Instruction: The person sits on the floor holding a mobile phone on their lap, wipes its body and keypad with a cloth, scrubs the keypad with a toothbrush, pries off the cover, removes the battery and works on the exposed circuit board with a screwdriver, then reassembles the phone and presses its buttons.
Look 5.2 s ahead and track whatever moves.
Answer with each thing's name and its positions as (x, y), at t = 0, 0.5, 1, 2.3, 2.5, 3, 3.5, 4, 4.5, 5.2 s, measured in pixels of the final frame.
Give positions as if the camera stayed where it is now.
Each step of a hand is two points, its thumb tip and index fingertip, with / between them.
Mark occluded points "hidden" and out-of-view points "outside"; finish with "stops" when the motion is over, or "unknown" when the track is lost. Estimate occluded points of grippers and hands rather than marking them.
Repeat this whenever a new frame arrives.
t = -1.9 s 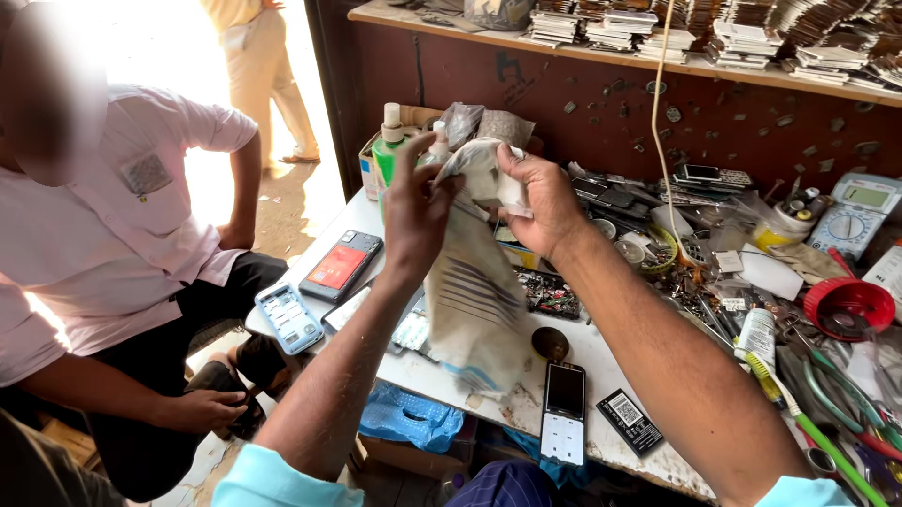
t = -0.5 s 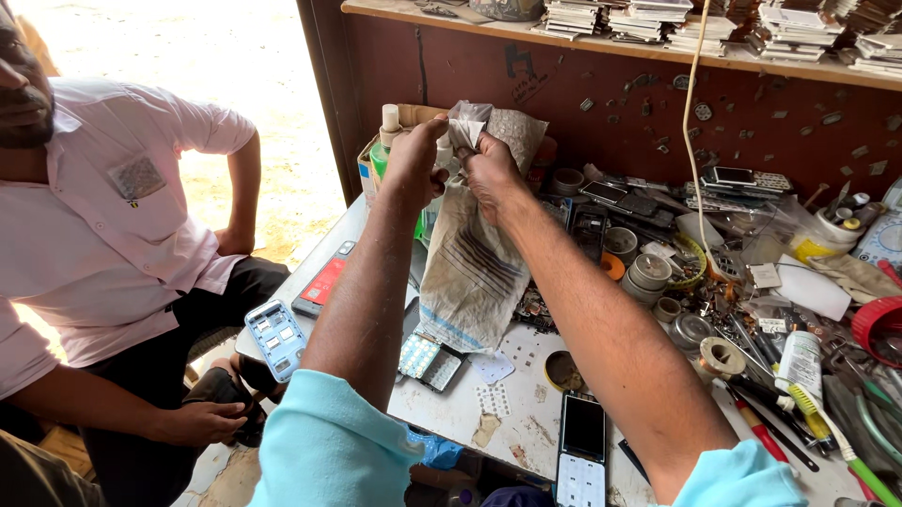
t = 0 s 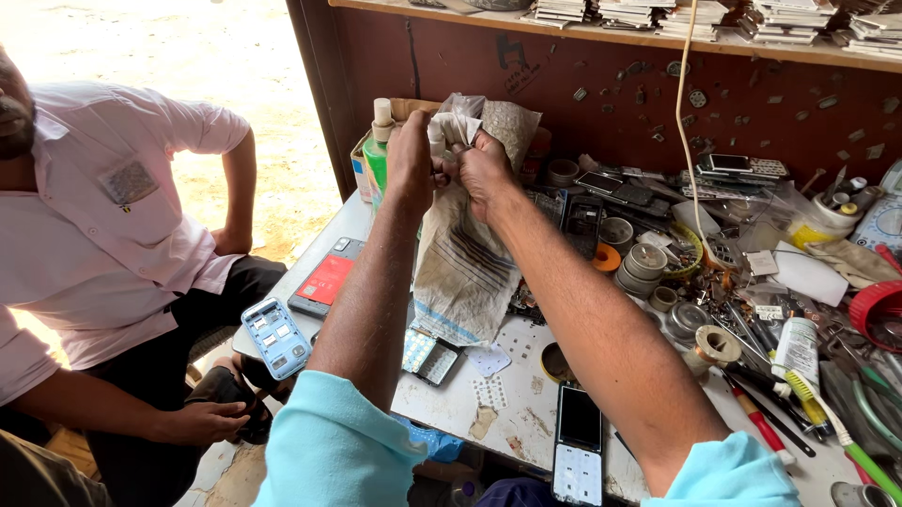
white striped cloth: (465, 246) (463, 244) (465, 247) (468, 240) (471, 248) (469, 236) (471, 235) (488, 225) (524, 342) outside
phone circuit board with screen and white keypad: (578, 444) (578, 444) (578, 444) (578, 444) (578, 444) (578, 444) (578, 444) (578, 444) (584, 432) (591, 418)
right hand: (447, 137)/(431, 119) (445, 133)/(427, 118) (447, 134)/(427, 119) (419, 128)/(419, 110) (424, 132)/(423, 113) (420, 120)/(425, 106) (419, 113)/(425, 98) (477, 115)/(468, 86) (515, 390)/(492, 320) outside/(642, 471)

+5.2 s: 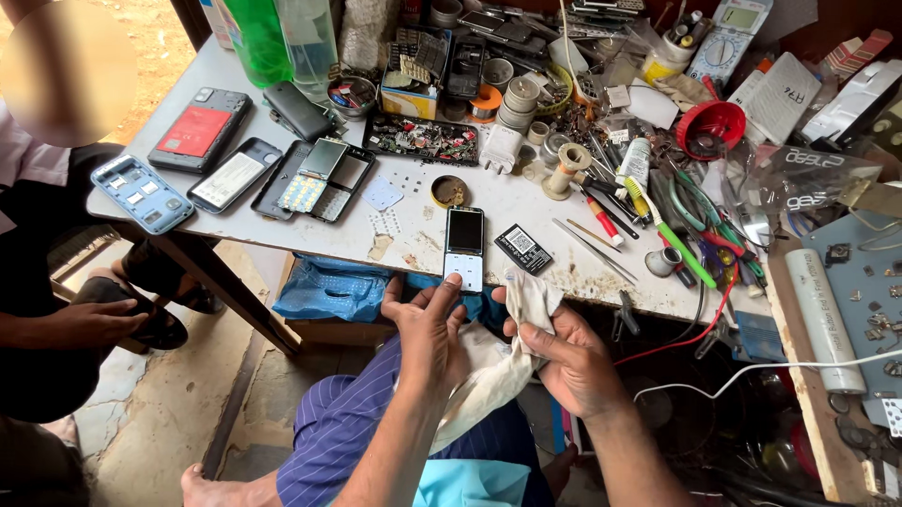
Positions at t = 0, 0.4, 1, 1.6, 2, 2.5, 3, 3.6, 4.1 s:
white striped cloth: (496, 359) (507, 350) (512, 338) (501, 348) (509, 346) (504, 339) (498, 335) (510, 352) (493, 350)
phone circuit board with screen and white keypad: (464, 249) (473, 283) (440, 395) (439, 399) (442, 399) (441, 403) (437, 400) (437, 401) (437, 407)
left hand: (453, 279)/(398, 277) (459, 309)/(417, 284) (438, 433)/(441, 377) (452, 411)/(449, 382) stops
right hand: (527, 328)/(509, 292) (524, 330)/(512, 297) (544, 389)/(513, 371) (496, 415)/(486, 416) (501, 404)/(487, 405) (494, 403)/(483, 402) (503, 387)/(494, 391) (497, 397)/(479, 399) (494, 392)/(484, 396)

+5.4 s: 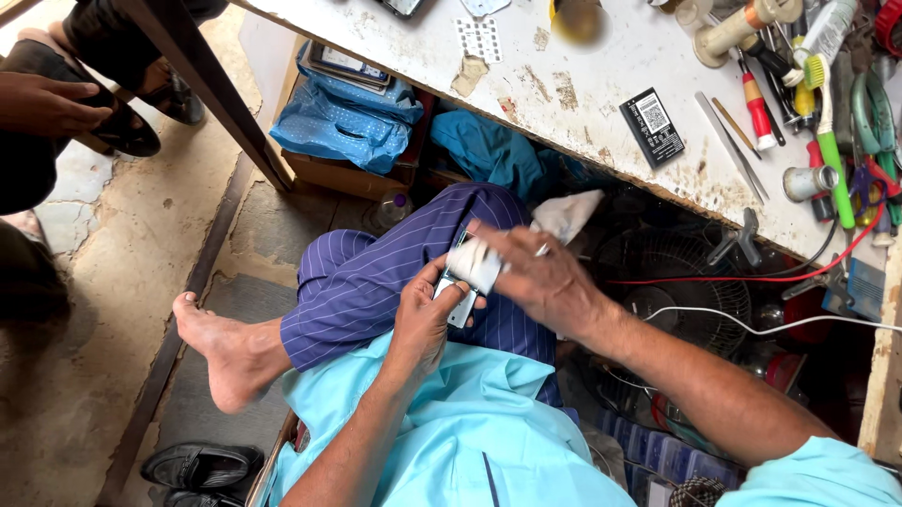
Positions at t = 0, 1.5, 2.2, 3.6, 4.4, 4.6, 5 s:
white striped cloth: (536, 232) (530, 232) (546, 240) (514, 211) (541, 251) stops
phone circuit board with screen and white keypad: (462, 279) (464, 276) (462, 273) (462, 274) (461, 254) stops
left hand: (467, 282)/(467, 251) (467, 281)/(467, 250) (465, 281)/(464, 247) (461, 283)/(459, 248) (427, 251)/(453, 225) stops
right hand: (515, 268)/(490, 263) (515, 270)/(482, 263) (529, 282)/(500, 272) (527, 238)/(500, 230) (515, 305)/(497, 301) (507, 304)/(496, 300) (505, 305)/(484, 297)

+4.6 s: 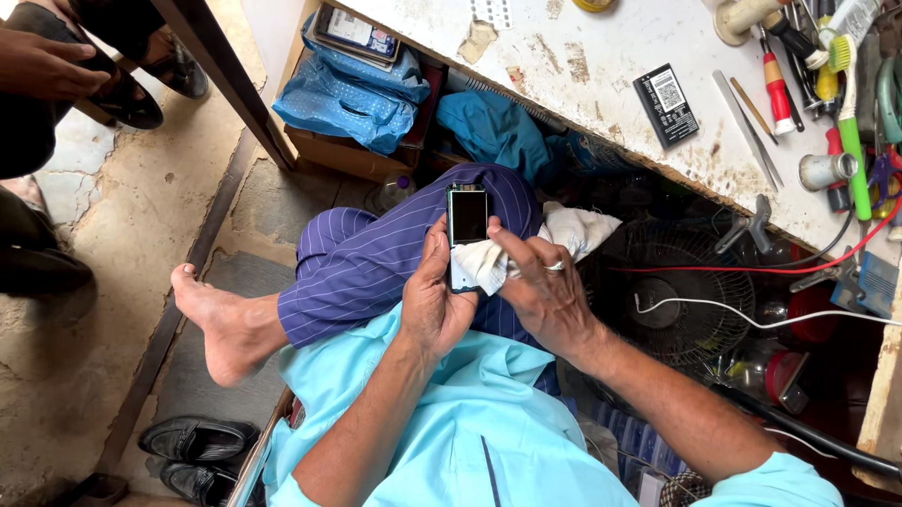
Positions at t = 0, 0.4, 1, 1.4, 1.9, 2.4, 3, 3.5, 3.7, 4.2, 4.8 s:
white striped cloth: (547, 239) (548, 240) (551, 244) (550, 239) (554, 251) (554, 252) (560, 249) (547, 255) (544, 255) (538, 221) (555, 255)
left hand: (436, 235)/(457, 209) (435, 235)/(456, 207) (432, 239)/(450, 206) (430, 240)/(448, 206) (428, 241)/(447, 206) (429, 244)/(449, 208) (424, 239)/(443, 204) (423, 237)/(446, 202) (419, 238)/(440, 201) (467, 284)/(448, 209) (419, 248)/(450, 202)
right hand: (510, 290)/(499, 286) (508, 291)/(487, 282) (511, 296)/(494, 290) (514, 279)/(490, 272) (524, 298)/(513, 298) (512, 300)/(497, 288) (523, 294)/(503, 286) (516, 299)/(503, 294) (536, 274)/(521, 250) (512, 236)/(496, 198) (530, 295)/(509, 277)

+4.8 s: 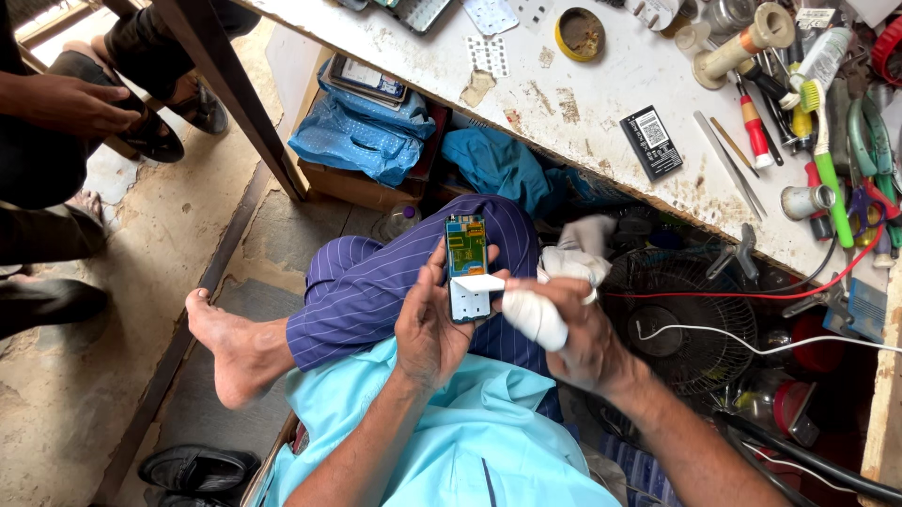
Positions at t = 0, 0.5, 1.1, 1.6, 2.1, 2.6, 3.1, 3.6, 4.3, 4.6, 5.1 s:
white striped cloth: (557, 282) (548, 286) (549, 251) (540, 243) (546, 246) (540, 244) (550, 242) (540, 241) (547, 246) (565, 242) (721, 237)
phone circuit board with screen and white keypad: (468, 269) (472, 271) (478, 276) (477, 276) (473, 282) (478, 287) (476, 286) (474, 285) (471, 284) (463, 282) (468, 276)
left hand: (426, 275)/(455, 231) (446, 286)/(458, 230) (482, 325)/(461, 238) (479, 326)/(465, 236) (481, 306)/(468, 242) (485, 311)/(470, 248) (485, 311)/(468, 248) (481, 309)/(464, 243) (476, 308)/(460, 241) (468, 308)/(458, 240) (436, 264)/(462, 227)
right hand: (533, 321)/(513, 303) (551, 325)/(532, 313) (530, 296)/(508, 284) (533, 281)/(509, 265) (523, 285)/(508, 279) (526, 289)/(517, 284) (524, 273)/(505, 256) (521, 284)/(508, 271) (549, 270)/(519, 256) (558, 258)/(566, 226) (747, 284)/(841, 198)

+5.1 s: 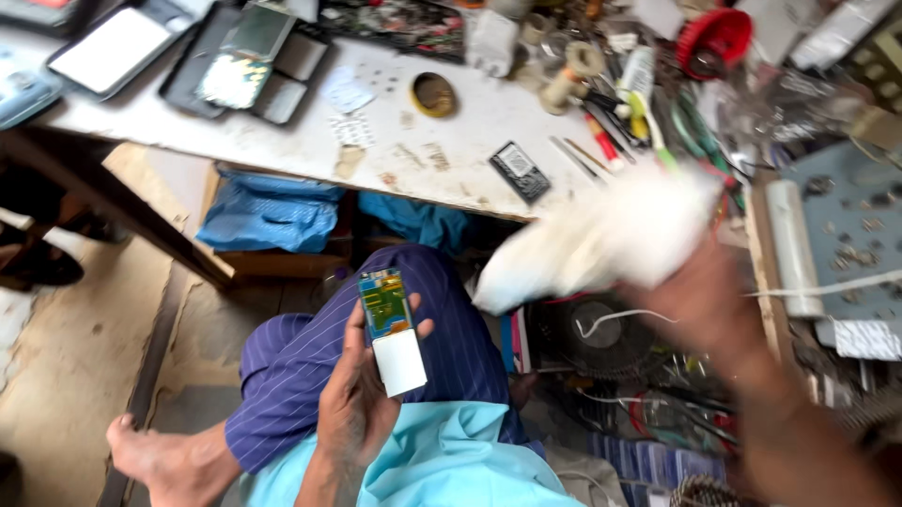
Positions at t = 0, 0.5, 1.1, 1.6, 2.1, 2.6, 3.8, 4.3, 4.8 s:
white striped cloth: (606, 237) hidden hidden hidden hidden hidden (717, 61) stops
phone circuit board with screen and white keypad: (392, 332) (380, 314) (384, 327) (394, 337) (392, 320) (399, 313) (453, 181) stops
black phone front cover with keypad: (247, 56) (247, 56) (247, 56) (247, 56) (247, 56) (247, 56) (241, 30) (286, 52) (338, 61)
left hand: (351, 333)/(373, 288) (314, 317)/(366, 275) (309, 337)/(366, 293) (311, 343)/(384, 302) (303, 326)/(376, 285) (306, 320)/(381, 274) (293, 115)/(277, 102) (275, 84)/(257, 83) (272, 95)/(282, 105)
right hand: (631, 276)/(676, 187) (549, 157)/(578, 129) (438, 357)/(428, 346) (443, 277)/(432, 254) (440, 339)/(425, 330) (433, 353)/(423, 327) (483, 249)/(455, 240) (424, 301)/(421, 288) (428, 257)/(406, 239)

